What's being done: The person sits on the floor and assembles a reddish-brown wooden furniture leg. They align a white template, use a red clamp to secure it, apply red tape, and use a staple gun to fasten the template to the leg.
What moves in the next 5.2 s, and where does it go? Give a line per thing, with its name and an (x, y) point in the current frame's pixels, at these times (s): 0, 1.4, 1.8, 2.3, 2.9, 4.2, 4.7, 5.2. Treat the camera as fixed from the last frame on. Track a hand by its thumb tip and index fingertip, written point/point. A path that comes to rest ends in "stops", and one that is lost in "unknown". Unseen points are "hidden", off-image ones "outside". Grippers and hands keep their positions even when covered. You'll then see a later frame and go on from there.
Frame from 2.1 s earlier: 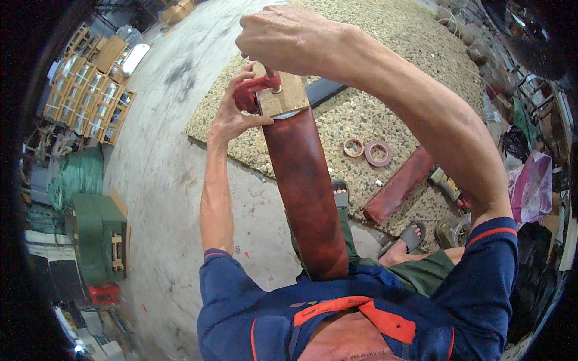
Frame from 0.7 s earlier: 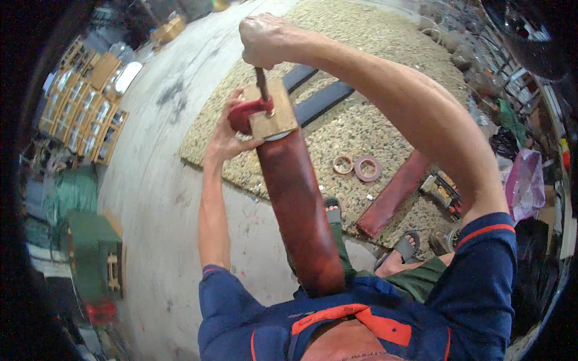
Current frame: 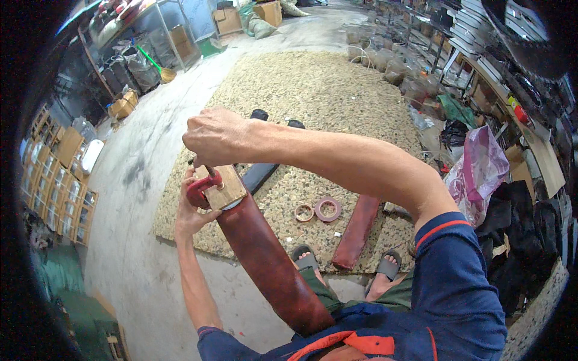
reddish-brown furniture leg: (257, 248) (265, 257) (263, 253) (264, 253) (261, 258) (336, 224) (341, 228) (325, 250)
red C-clamp: (201, 187) (206, 188) (207, 185) (209, 184) (198, 194) (346, 159) (353, 163) (340, 210)
small wooden block: (226, 188) (231, 189) (233, 188) (239, 186) (232, 197) (352, 153) (362, 156) (344, 195)
left hand: (220, 215)/(197, 178) (226, 214)/(203, 171) (226, 214)/(206, 171) (229, 214)/(215, 178) (192, 251)/(217, 220) (360, 245)/(312, 203) (361, 241)/(319, 203) (332, 270)/(302, 234)
right hand: (206, 158)/(207, 147) (195, 148)/(187, 141) (216, 163)/(217, 154) (214, 178)/(215, 151) (187, 196)/(202, 173) (408, 143)/(395, 169) (403, 150)/(397, 174) (403, 195)/(394, 213)

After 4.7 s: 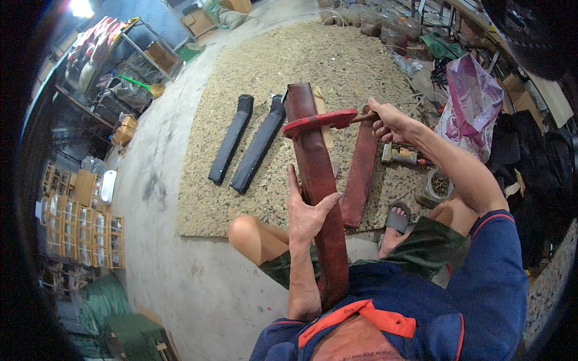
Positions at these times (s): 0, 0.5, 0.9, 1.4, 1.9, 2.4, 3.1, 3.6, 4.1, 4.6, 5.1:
reddish-brown furniture leg: (320, 185) (308, 210) (307, 227) (329, 235) (332, 235) (285, 204) (330, 130) (343, 118) (338, 124) (331, 121) (331, 121)
red C-clamp: (323, 120) (319, 168) (321, 191) (336, 199) (350, 201) (288, 136) (298, 60) (334, 66) (335, 75) stops
small wooden block: (323, 112) (315, 152) (317, 178) (350, 190) (353, 191) (288, 142) (309, 62) (340, 73) (342, 79) stops
left hand: (336, 194)/(290, 166) (313, 228)/(287, 198) (310, 249)/(289, 218) (331, 255)/(308, 223) (333, 257)/(311, 224) (264, 211)/(274, 199) (252, 226)/(235, 210) (245, 232)/(234, 221) (243, 231)/(233, 223) (241, 229)/(232, 222) (219, 239)/(228, 232)
right hand: (371, 95)/(371, 121) (380, 141)/(376, 162) (375, 162)/(375, 169) (352, 177)/(359, 178) (431, 148)/(433, 151) (350, 242)/(360, 201) (330, 146)/(343, 121) (334, 113)/(355, 102) (325, 117)/(351, 104) (343, 145)/(352, 135) (344, 216)/(367, 198)

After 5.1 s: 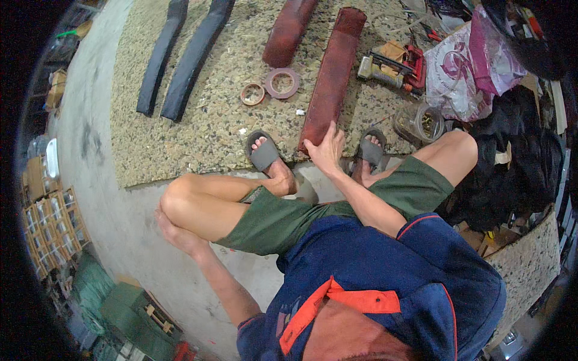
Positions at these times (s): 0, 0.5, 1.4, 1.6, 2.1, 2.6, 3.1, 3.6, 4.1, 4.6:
reddish-brown furniture leg: (331, 81) (341, 78) (396, 189) (397, 178) (376, 167) (374, 163) (376, 163) (377, 162) (392, 174) (395, 180)
left hand: (156, 212)/(165, 195) (156, 206)/(150, 199) (388, 208)/(419, 174) (400, 200)/(421, 164) (387, 156)/(387, 147) (388, 155)/(387, 148) (389, 154)/(387, 148) (386, 152)/(387, 145) (389, 148)/(390, 143) (411, 135)/(423, 123)
right hand: (307, 141)/(336, 120) (319, 119)/(350, 98) (503, 78)/(502, 64) (484, 55)/(483, 49) (469, 68)/(470, 64) (467, 79)/(469, 76) (466, 81)/(468, 78) (458, 77)/(459, 74) (517, 66)/(517, 66) (435, 178)/(449, 179)

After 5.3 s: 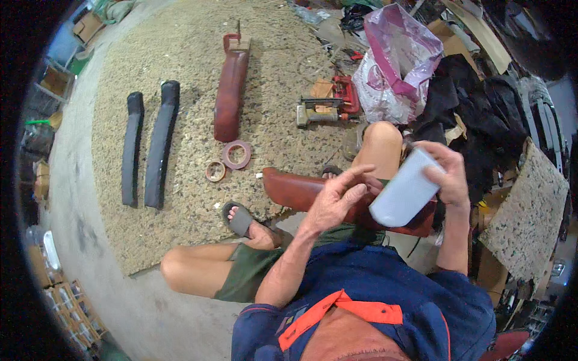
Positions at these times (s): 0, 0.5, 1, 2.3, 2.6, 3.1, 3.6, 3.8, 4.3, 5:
reddish-brown furniture leg: (348, 202) (351, 173) (291, 135) (284, 173) (285, 168) (274, 163) (278, 164) (275, 162) (254, 190) (191, 251)
white bent template plate: (406, 190) (492, 168) (398, 135) (301, 107) (286, 107) (239, 112) (247, 113) (256, 103) (209, 24) (90, 188)
left hand: (366, 193)/(369, 171) (337, 183)/(326, 162) (284, 162)/(273, 137) (279, 121)/(248, 72) (264, 108)/(236, 71) (208, 119)/(187, 90) (218, 122)/(191, 89) (241, 117)/(206, 80) unknown
right hand: (424, 171)/(419, 146) (502, 174)/(481, 141) (437, 109)/(399, 67) (296, 94)/(286, 58) (282, 98)/(275, 49) (263, 107)/(266, 62) (274, 111)/(278, 70) (280, 92)/(285, 54) outside (69, 139)/(72, 133)

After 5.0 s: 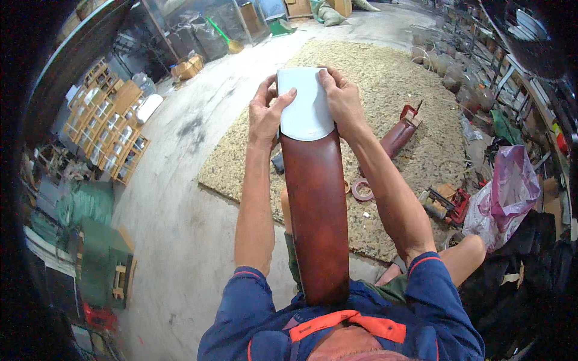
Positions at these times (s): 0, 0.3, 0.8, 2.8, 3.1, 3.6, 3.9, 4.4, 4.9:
white bent template plate: (304, 104) (298, 121) (298, 127) (308, 132) (308, 128) (308, 128) (302, 128) (304, 126) (306, 130)
left hand: (293, 90)/(281, 75) (283, 110)/(272, 96) (283, 118)/(277, 104) (286, 119)/(287, 107) (293, 121)/(288, 106) (293, 124)/(287, 105) (287, 124)/(282, 104) (290, 122)/(284, 103) (292, 125)/(287, 105)
right hand: (322, 72)/(317, 71) (311, 95)/(309, 93) (310, 111)/(310, 102) (321, 126)/(323, 106) (321, 121)/(323, 103) (319, 123)/(323, 101) (312, 124)/(319, 105) (314, 123)/(320, 105) (314, 122)/(316, 104)

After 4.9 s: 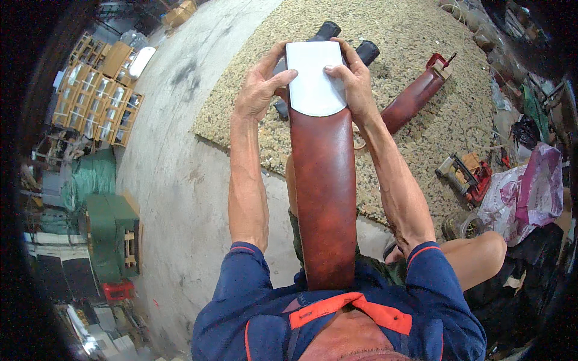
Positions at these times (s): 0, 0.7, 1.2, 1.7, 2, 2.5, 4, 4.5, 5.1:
reddish-brown furniture leg: (323, 171) (314, 170) (255, 186) (246, 169) (247, 160) (260, 166) (326, 164) stops
white bent template plate: (316, 79) (307, 77) (239, 71) (240, 63) (245, 58) (261, 61) (311, 65) (310, 63) (308, 70)
thin pen: hidden hidden hidden hidden hidden hidden (334, 79) (316, 90) (338, 91)
left hand: (296, 72)/(287, 44) (300, 79)/(294, 74) (235, 71)/(230, 71) (237, 64)/(233, 65) (243, 59)/(241, 59) (261, 68)/(263, 64) (310, 70)/(308, 67) stops
right hand: (328, 69)/(329, 42) (319, 73)/(324, 42) (490, 196)/(488, 189) (485, 239)/(485, 239) (444, 277)/(442, 280) (422, 224)/(421, 226) (310, 96)/(307, 89) (294, 101)/(292, 93) (324, 108)/(320, 100)

